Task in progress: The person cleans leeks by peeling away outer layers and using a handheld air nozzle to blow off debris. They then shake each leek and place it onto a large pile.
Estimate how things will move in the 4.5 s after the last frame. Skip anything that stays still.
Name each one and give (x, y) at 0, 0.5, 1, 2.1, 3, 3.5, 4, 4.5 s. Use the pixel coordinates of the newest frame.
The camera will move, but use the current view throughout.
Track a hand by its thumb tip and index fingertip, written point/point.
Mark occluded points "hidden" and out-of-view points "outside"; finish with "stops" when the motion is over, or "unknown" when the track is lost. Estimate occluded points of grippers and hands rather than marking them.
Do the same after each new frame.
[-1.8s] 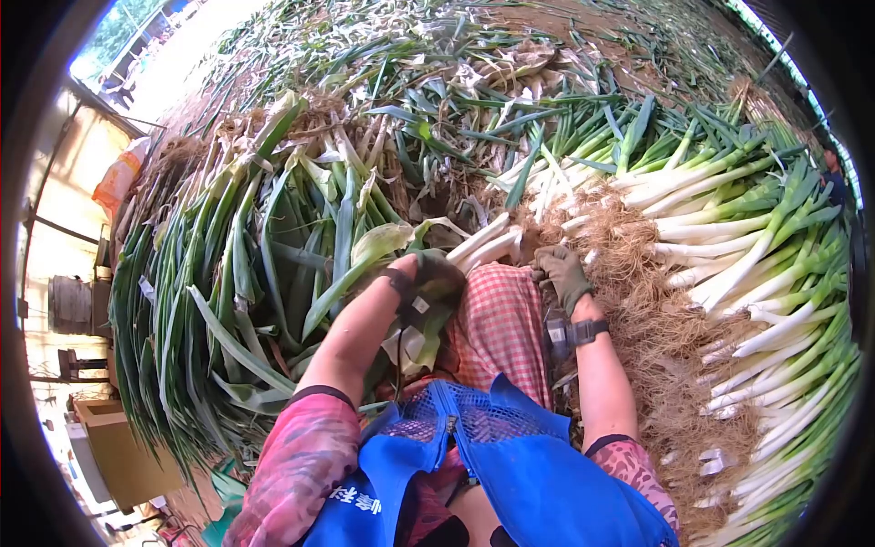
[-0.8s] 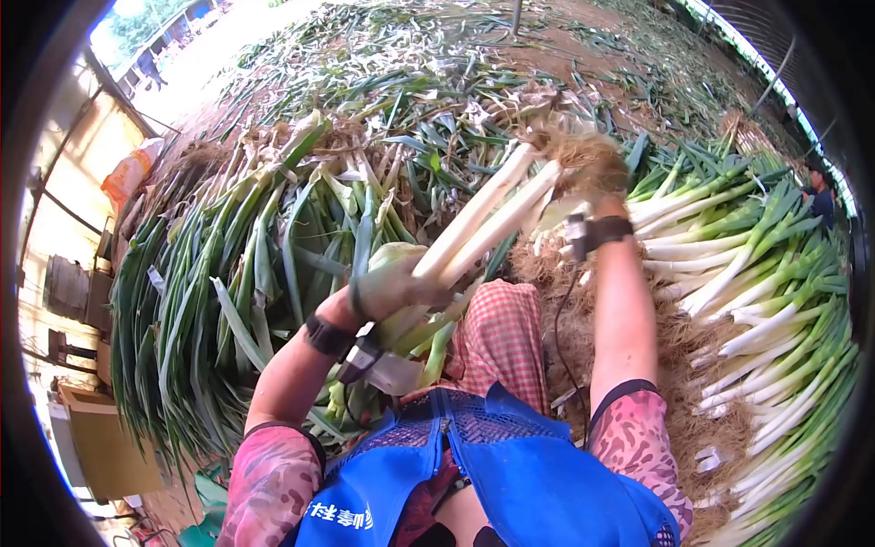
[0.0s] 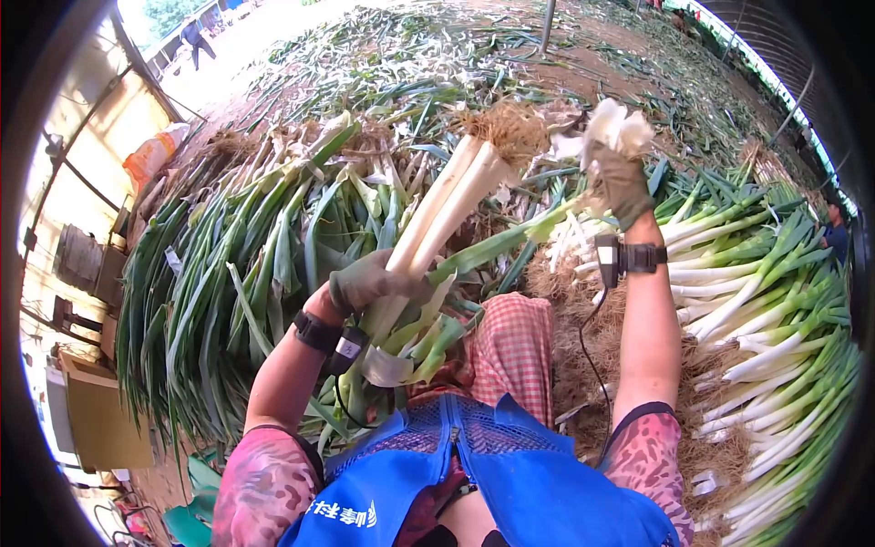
bunch of leeks: (399, 280) (328, 217) (133, 172) (93, 226) (398, 106) hidden hidden (780, 508)
long outer leek leaves with white skin: (540, 226) (513, 206) (400, 362) (541, 374) hidden hidden hidden hidden
left hand: (424, 291)/(429, 280) (350, 206)/(355, 195) (84, 92)/(102, 83) unknown
right hand: (584, 156)/(580, 150) (575, 125)/(570, 115) (400, 386)/(385, 381) (613, 349)/(618, 351) outside unknown

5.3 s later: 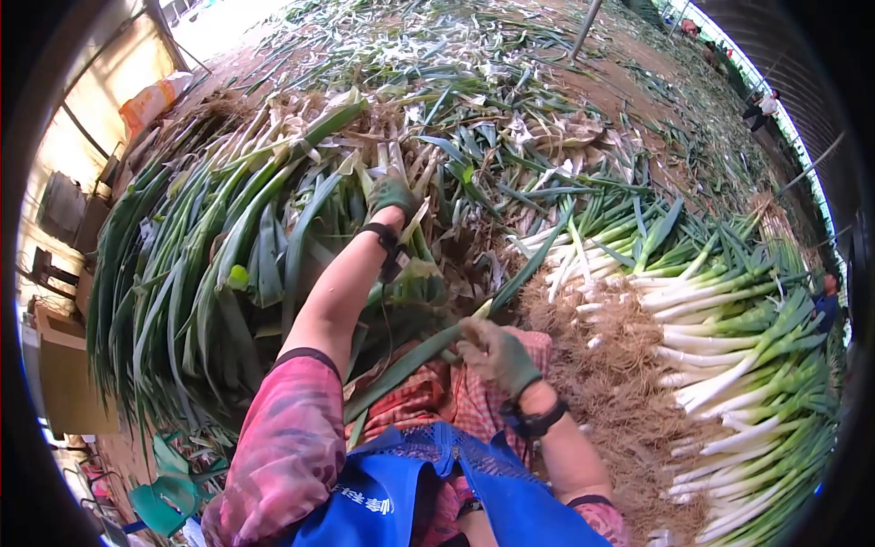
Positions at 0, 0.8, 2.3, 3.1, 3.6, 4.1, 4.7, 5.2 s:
bunch of leeks: (391, 212) (419, 189) (506, 248) (495, 251) (457, 222) (476, 160) (498, 213) (557, 308)
thin single leek: hidden (437, 126) hidden hidden (445, 272) (439, 252) hidden hidden
long outer leek leaves with white skin: hidden hidden (516, 321) (604, 280) hidden hidden hidden hidden
left hand: (420, 192)/(391, 170) (439, 172)/(422, 146) (569, 165)/(593, 164) (584, 173)/(576, 156) (486, 122)/(531, 109) (494, 90)/(497, 91) (577, 135)/(569, 127) (654, 244)/(663, 210)
right hand: (462, 348)/(467, 324) (456, 223)/(463, 201) (584, 243)/(567, 243) (674, 170)/(668, 162) (456, 267)/(455, 273) (442, 239)/(439, 243) (485, 233)/(479, 217) (782, 138)/(775, 137)

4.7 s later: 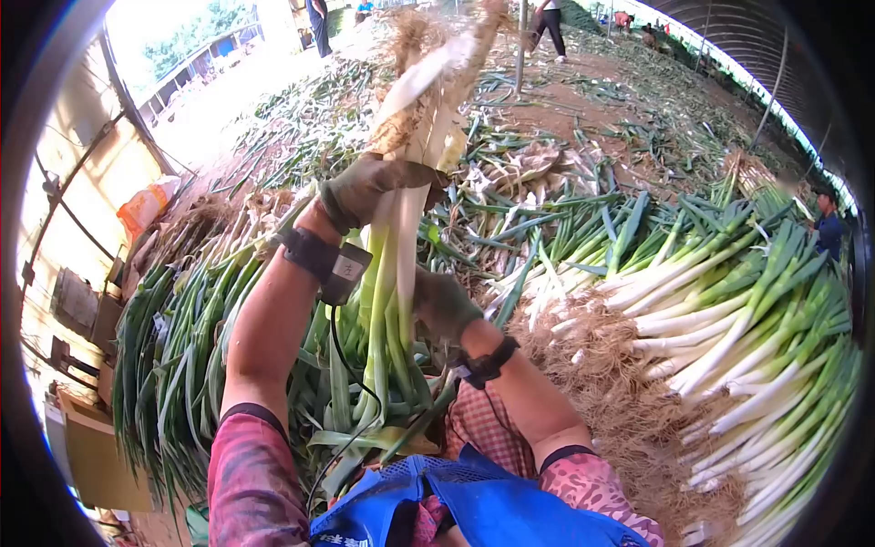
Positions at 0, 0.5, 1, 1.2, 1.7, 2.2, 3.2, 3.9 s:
bunch of leeks: (390, 260) (448, 323) (462, 339) (468, 344) (481, 340) (470, 351) (404, 355) (409, 341)
long outer leek leaves with white skin: hidden hidden hidden (490, 170) (605, 178) (677, 191) (617, 186) (613, 100)
left hand: (426, 178)/(438, 172) (513, 241)/(521, 207) (553, 270)/(547, 219) (558, 288)/(557, 215) (562, 286)/(547, 190) (546, 291)/(544, 209) (471, 287)/(486, 263) (457, 271)/(484, 236)
right hand: (409, 280)/(405, 268) (618, 71)/(618, 76) (520, 215)/(542, 188) (627, 27)/(636, 30) (622, 168)/(659, 134) (755, 87)/(753, 82) (716, 38)/(717, 47) (734, 64)/(723, 57)

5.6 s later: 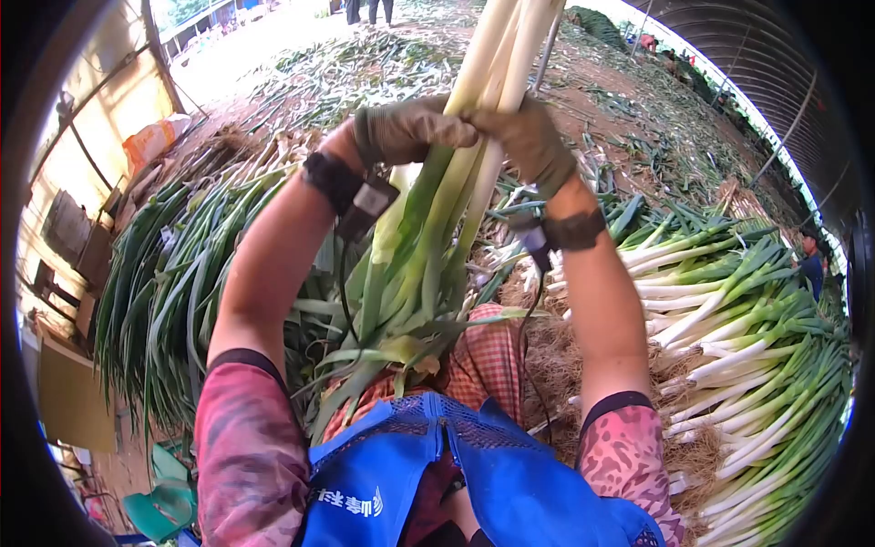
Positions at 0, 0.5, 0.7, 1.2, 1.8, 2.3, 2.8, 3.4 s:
bunch of leeks: (458, 178) (465, 140) (468, 123) (477, 76) (822, 272) hidden hidden hidden

